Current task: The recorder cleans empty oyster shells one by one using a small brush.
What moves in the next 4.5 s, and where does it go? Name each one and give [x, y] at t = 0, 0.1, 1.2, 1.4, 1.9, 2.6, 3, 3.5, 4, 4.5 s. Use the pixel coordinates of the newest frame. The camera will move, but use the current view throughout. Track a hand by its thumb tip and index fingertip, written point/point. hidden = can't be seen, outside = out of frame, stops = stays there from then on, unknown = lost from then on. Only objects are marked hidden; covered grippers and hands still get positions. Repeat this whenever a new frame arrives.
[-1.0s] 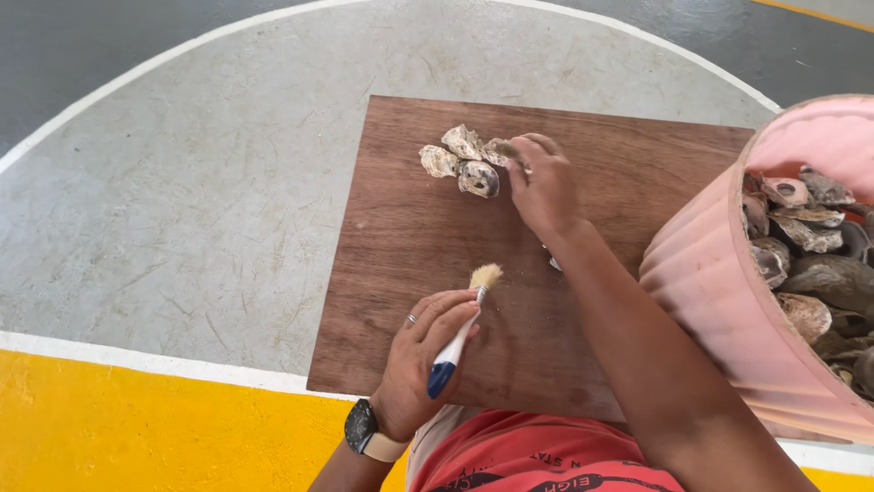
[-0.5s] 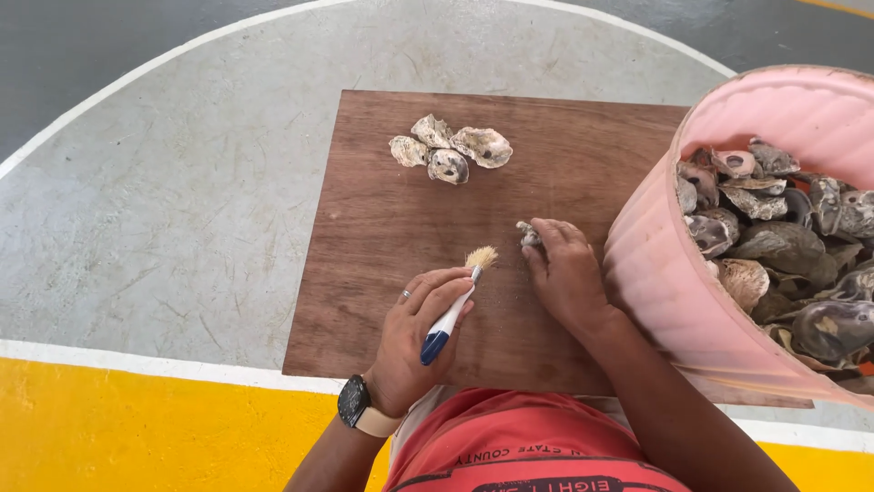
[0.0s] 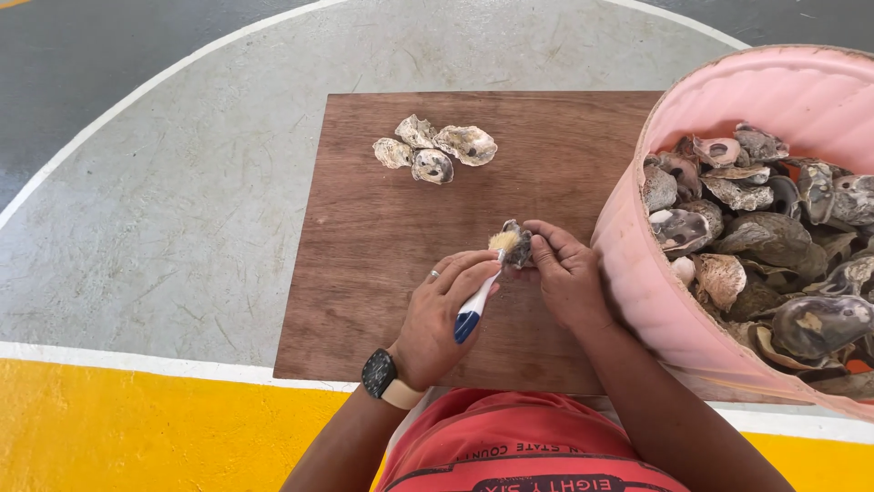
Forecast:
small brush with white and blue handle: [481, 291] [493, 288] [487, 296] [493, 293] [498, 313] [498, 309] [496, 312] [489, 312] [473, 305] [491, 314]
left hand: [494, 290]/[498, 265] [496, 301]/[505, 276] [495, 299]/[504, 273] [497, 302]/[507, 277] [498, 318]/[508, 295] [500, 318]/[509, 296] [503, 316]/[513, 292] [500, 314]/[504, 292] [501, 305]/[494, 280] [499, 308]/[511, 284]

